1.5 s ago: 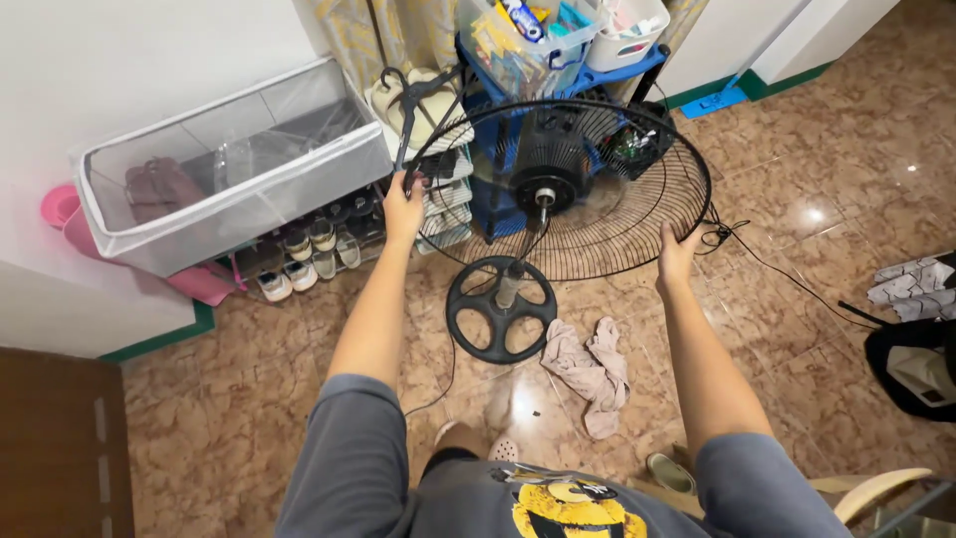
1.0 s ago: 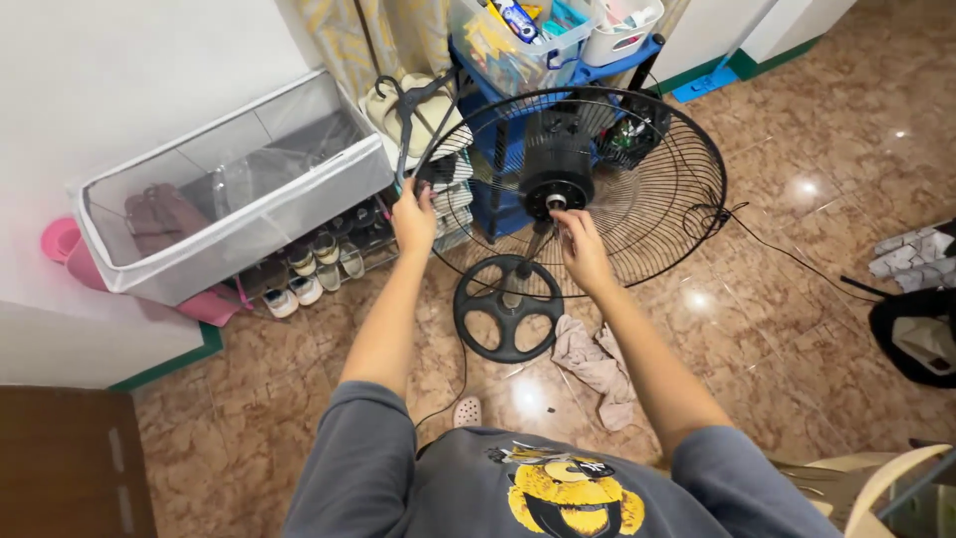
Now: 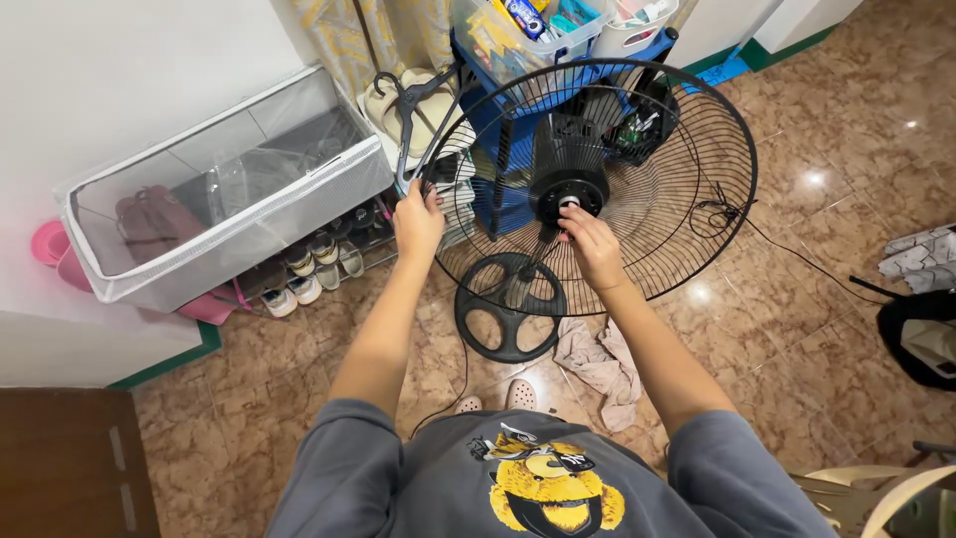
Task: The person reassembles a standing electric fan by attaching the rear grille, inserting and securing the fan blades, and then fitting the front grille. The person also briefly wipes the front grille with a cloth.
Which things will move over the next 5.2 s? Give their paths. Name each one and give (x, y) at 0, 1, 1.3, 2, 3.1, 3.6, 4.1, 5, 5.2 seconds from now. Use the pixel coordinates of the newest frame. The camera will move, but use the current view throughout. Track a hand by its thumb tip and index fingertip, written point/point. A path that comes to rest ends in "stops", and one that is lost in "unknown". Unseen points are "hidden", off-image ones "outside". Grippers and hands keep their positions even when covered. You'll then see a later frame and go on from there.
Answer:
black wire rear fan grille: (586, 188) (579, 196) (586, 200) (606, 199) (616, 198) (612, 207) (586, 176) (569, 181) (568, 186)
left hand: (431, 191)/(427, 185) (424, 190)/(421, 184) (403, 200)/(407, 145) (602, 136)/(609, 114) (608, 144)/(621, 124) (599, 117)/(604, 80) (500, 104)/(516, 79) (463, 115)/(480, 87) (466, 127)/(482, 97)
right hand: (560, 231)/(562, 219) (616, 236)/(639, 212) (541, 248)/(593, 209) (549, 190)/(634, 200) (563, 190)/(631, 207) (559, 220)/(627, 212) (610, 248)/(629, 215) (703, 209)/(703, 194) (703, 211)/(704, 196)

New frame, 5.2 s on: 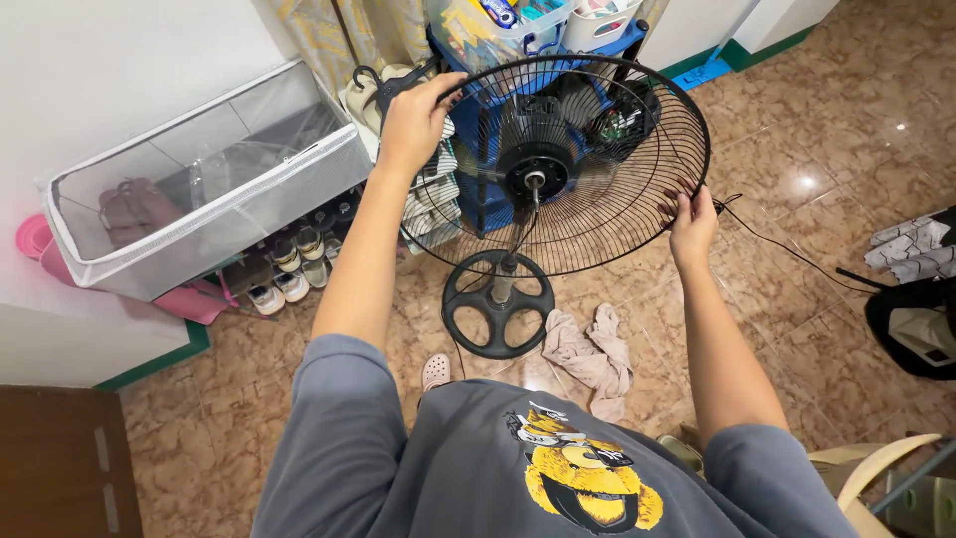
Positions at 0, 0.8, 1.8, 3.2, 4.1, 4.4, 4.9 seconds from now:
black wire rear fan grille: (550, 166) (556, 166) (554, 167) (543, 170) (569, 198) (575, 206) (575, 198)
left hand: (447, 102)/(462, 72) (441, 110)/(455, 83) (442, 101)/(456, 74) (552, 195)/(552, 186) (549, 197)/(555, 187) (543, 203)/(561, 174) (538, 250)/(566, 224)
right hand: (683, 193)/(684, 179) (692, 186)/(691, 172) (690, 192)/(691, 178) (688, 200)/(744, 184) (556, 211)/(565, 174) (554, 224)/(575, 176) (576, 264)/(615, 223)

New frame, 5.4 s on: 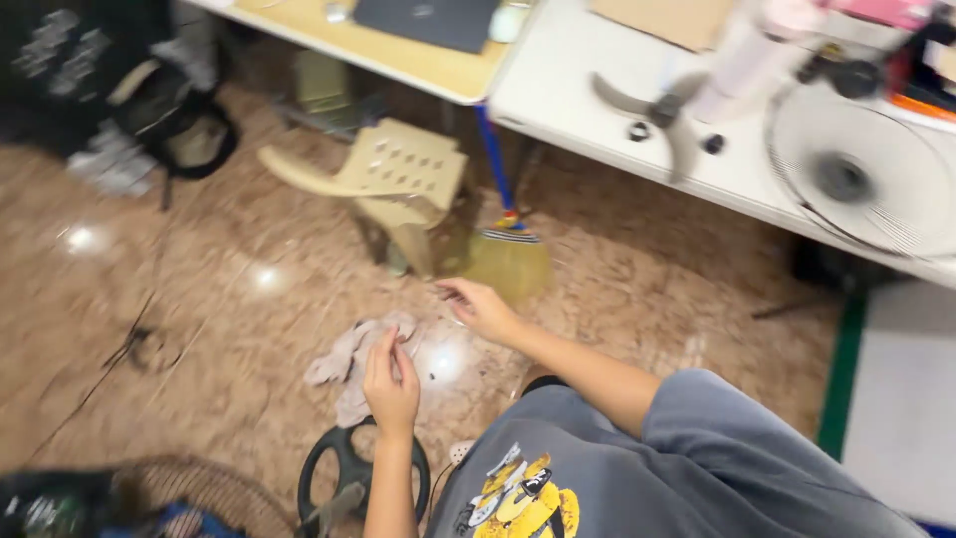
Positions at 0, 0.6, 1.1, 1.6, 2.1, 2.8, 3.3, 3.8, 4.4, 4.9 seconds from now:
black wire rear fan grille: (187, 501) (187, 501) (187, 501) (187, 501) (187, 501) (187, 501) (187, 501) (187, 501) outside outside
black plastic lock nut ring: (639, 131) (639, 131) (618, 129) (636, 111) (539, 161) outside outside outside outside outside
left hand: (401, 349)/(393, 324) (634, 163)/(634, 152) (618, 149)/(611, 131) (638, 131)/(630, 98) (558, 170)/(529, 140) outside outside outside outside outside
right hand: (453, 305)/(439, 281) (662, 177)/(661, 166) (666, 169)/(661, 160) (655, 144)/(652, 135) (546, 169)/(526, 154) outside outside outside outside outside

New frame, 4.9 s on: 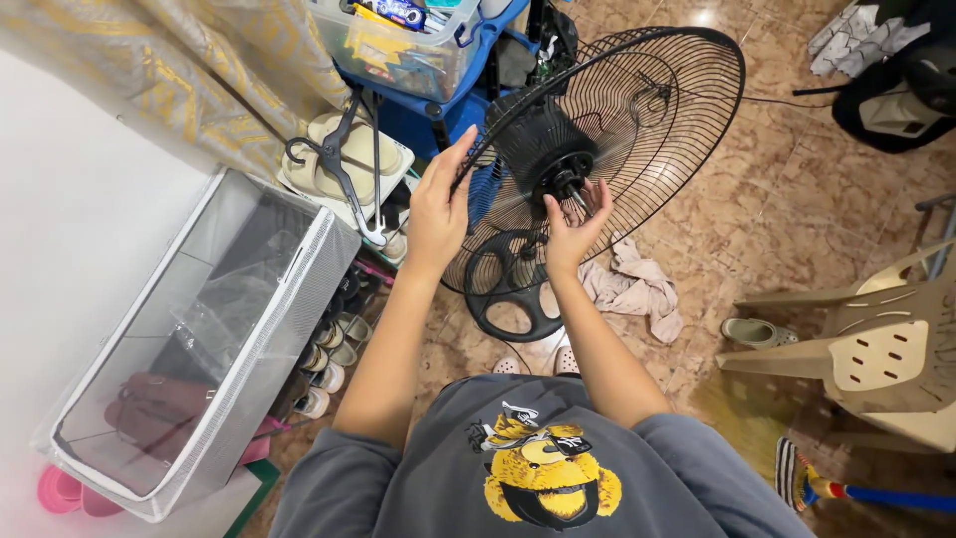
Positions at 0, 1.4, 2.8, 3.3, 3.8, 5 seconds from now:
right hand: (547, 199)/(599, 180) (549, 196)/(598, 177) (555, 181)/(580, 180) (559, 183)/(573, 196) (547, 201)/(577, 164) (555, 211)/(552, 182)

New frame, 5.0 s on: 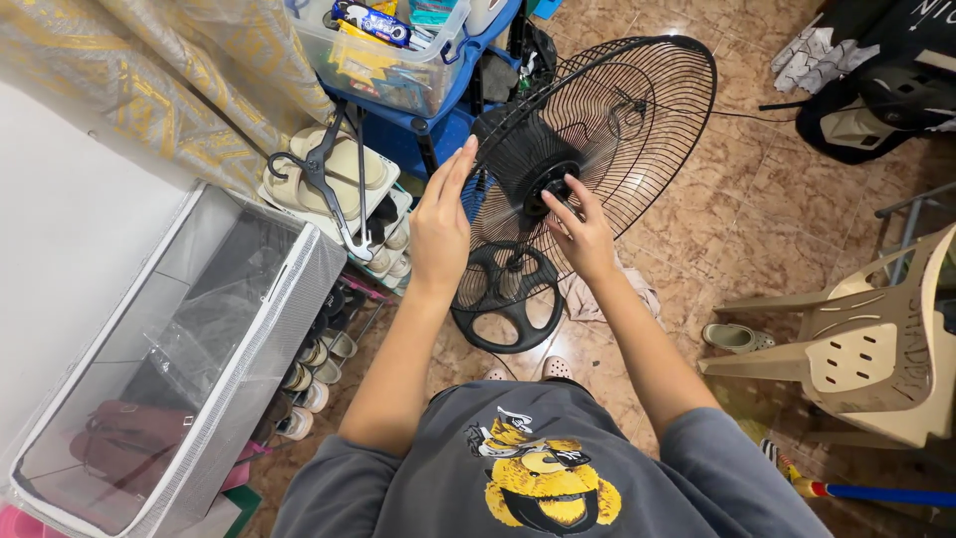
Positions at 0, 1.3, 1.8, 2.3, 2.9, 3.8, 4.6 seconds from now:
right hand: (549, 222)/(546, 194) (539, 234)/(543, 192) (571, 201)/(563, 166) (548, 209)/(570, 175) (538, 209)/(549, 207) (530, 216)/(564, 176) (537, 213)/(572, 174)

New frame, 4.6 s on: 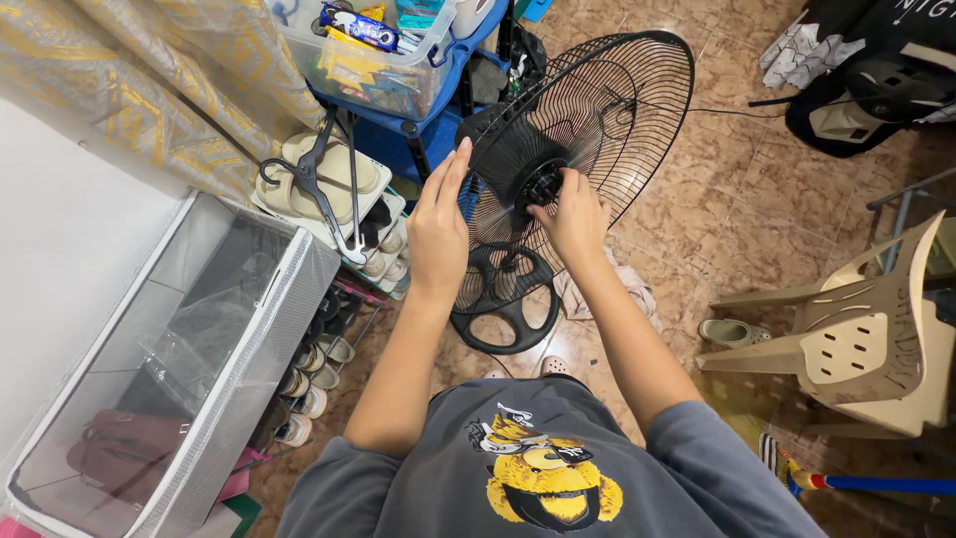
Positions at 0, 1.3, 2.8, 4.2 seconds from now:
left hand: (449, 195)/(464, 143) (450, 200)/(468, 148) (458, 215)/(456, 172) (465, 212)/(460, 175)
right hand: (532, 212)/(565, 173) (534, 210)/(568, 187) (535, 216)/(575, 202) (549, 232)/(575, 185)

